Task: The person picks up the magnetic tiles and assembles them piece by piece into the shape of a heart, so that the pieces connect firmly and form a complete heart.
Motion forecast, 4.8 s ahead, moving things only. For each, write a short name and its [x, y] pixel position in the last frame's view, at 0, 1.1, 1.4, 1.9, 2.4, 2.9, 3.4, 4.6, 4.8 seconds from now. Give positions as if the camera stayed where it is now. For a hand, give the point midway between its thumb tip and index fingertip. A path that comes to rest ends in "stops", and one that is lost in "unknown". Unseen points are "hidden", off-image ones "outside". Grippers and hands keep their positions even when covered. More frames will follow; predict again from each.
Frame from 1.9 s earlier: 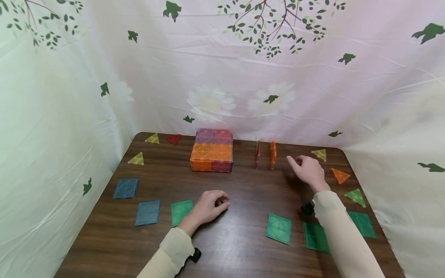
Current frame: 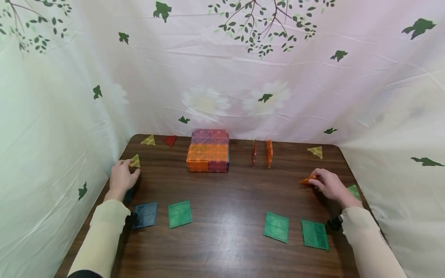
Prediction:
orange triangle tile: [307, 181] [270, 186] [265, 186] [255, 188] [246, 190] stops
yellow triangle tile: [134, 161] [137, 165] [152, 168] [211, 184] [234, 187] [240, 190] [236, 191] stops
left hand: [137, 166] [140, 166] [156, 170] [215, 188] [240, 190] [242, 190] [206, 167] [171, 147] [173, 145]
right hand: [316, 182] [277, 189] [273, 189] [262, 192] [253, 194] stops

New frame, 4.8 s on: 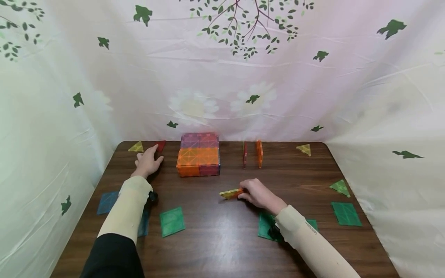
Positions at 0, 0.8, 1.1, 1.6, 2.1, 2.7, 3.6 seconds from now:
orange triangle tile: [237, 193] [237, 192] [238, 192] [238, 193] [238, 193] [246, 198] [276, 160]
yellow triangle tile: [228, 194] [228, 194] [229, 193] [229, 193] [230, 194] [236, 196] [275, 154]
red triangle tile: [160, 146] [157, 168] [174, 177] [214, 196] [217, 196] [226, 197] [270, 152]
left hand: [162, 150] [164, 168] [182, 181] [216, 199] [225, 200] [224, 192] [205, 196]
right hand: [245, 197] [244, 197] [244, 197] [244, 197] [244, 198] [251, 204] [282, 165]

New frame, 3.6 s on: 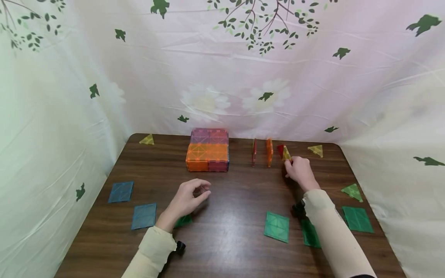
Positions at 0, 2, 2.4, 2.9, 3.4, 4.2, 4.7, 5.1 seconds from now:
light green triangle tile: [353, 192] hidden [348, 191] [342, 193] [322, 187] [271, 192] stops
yellow triangle tile: [147, 140] [147, 140] [147, 140] [147, 140] [147, 140] [147, 140] [153, 147] [155, 155]
left hand: [213, 191] [188, 195] [184, 196] [178, 194] [171, 180] [158, 148] [156, 152] [156, 157]
right hand: [293, 165] [357, 184] [354, 191] [350, 195] [328, 191] [278, 197] stops

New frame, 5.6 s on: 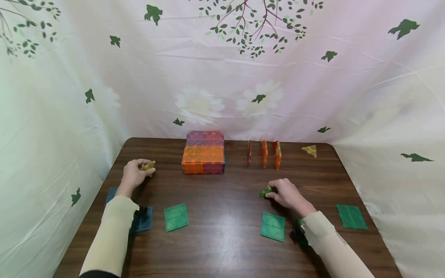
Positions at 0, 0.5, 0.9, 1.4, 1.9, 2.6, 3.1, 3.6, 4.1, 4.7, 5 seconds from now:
light green triangle tile: [266, 192] [260, 193] [245, 190] [235, 190] stops
yellow triangle tile: [148, 166] [190, 183] [218, 189] [225, 189] [227, 194] stops
yellow triangle tile: [310, 150] [310, 150] [310, 150] [310, 150] [310, 150] [309, 150] [309, 150] [307, 161] [311, 172] [283, 185] [265, 189]
left hand: [155, 167] [197, 184] [225, 191] [233, 192] [234, 196] [230, 197] stops
right hand: [272, 197] [267, 198] [250, 194] [239, 194] [238, 195] [312, 149] [311, 153] [312, 162] [313, 173] [291, 188] [272, 192]

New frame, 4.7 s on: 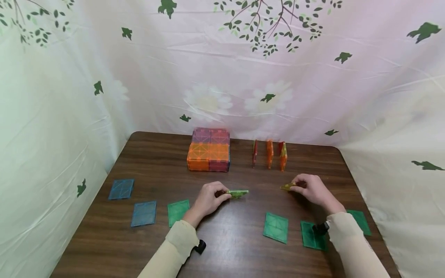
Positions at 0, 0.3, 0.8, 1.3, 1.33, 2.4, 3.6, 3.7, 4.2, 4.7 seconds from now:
light green triangle tile: [240, 192] [241, 192] [245, 193] [245, 195] [245, 195] [303, 148] [249, 184] [245, 186] [239, 186] [239, 185]
yellow triangle tile: [232, 194] [232, 194] [236, 195] [236, 196] [236, 196] [295, 142] [238, 184] [234, 185] stops
yellow triangle tile: [288, 187] [270, 190] [253, 195] [253, 198] [252, 198] [306, 161] [256, 189] [250, 190] [244, 190] [246, 189]
green square tile: [178, 212] [178, 212] [178, 212] [178, 212] [178, 212] [178, 212] [207, 185] [211, 184] [222, 186] [221, 189]
left hand: [234, 197] [235, 197] [240, 196] [241, 197] [241, 197] [220, 201] [212, 182] [217, 182] [231, 184] [231, 191]
right hand: [296, 189] [277, 193] [259, 199] [257, 202] [257, 203] [313, 160] [261, 193] [257, 194] [248, 192] [248, 192]

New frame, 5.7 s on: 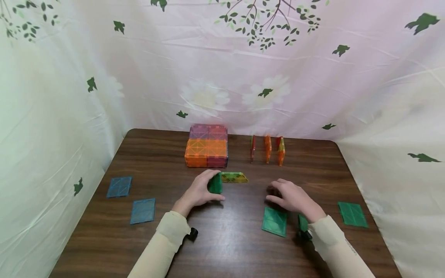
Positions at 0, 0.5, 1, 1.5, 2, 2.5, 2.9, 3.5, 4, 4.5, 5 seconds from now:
orange triangle tile: [281, 158] [281, 158] [281, 158] [284, 155] [305, 173] [275, 186] [246, 190] [243, 192] stops
yellow triangle tile: [282, 147] [282, 147] [282, 147] [282, 146] [298, 167] [267, 183] [238, 189] [235, 192] stops
red triangle tile: [279, 142] [279, 142] [279, 142] [277, 142] [289, 164] [256, 184] [228, 192] stops
green square tile: [275, 221] [275, 221] [275, 221] [275, 221] [275, 221] [275, 221] [275, 221] [275, 221] [275, 221] [270, 215] [260, 188]
right hand: [272, 195] [280, 199] [288, 161] [291, 155] [309, 172] [278, 186] [250, 192] [246, 197] [264, 204] [272, 215] [262, 186]

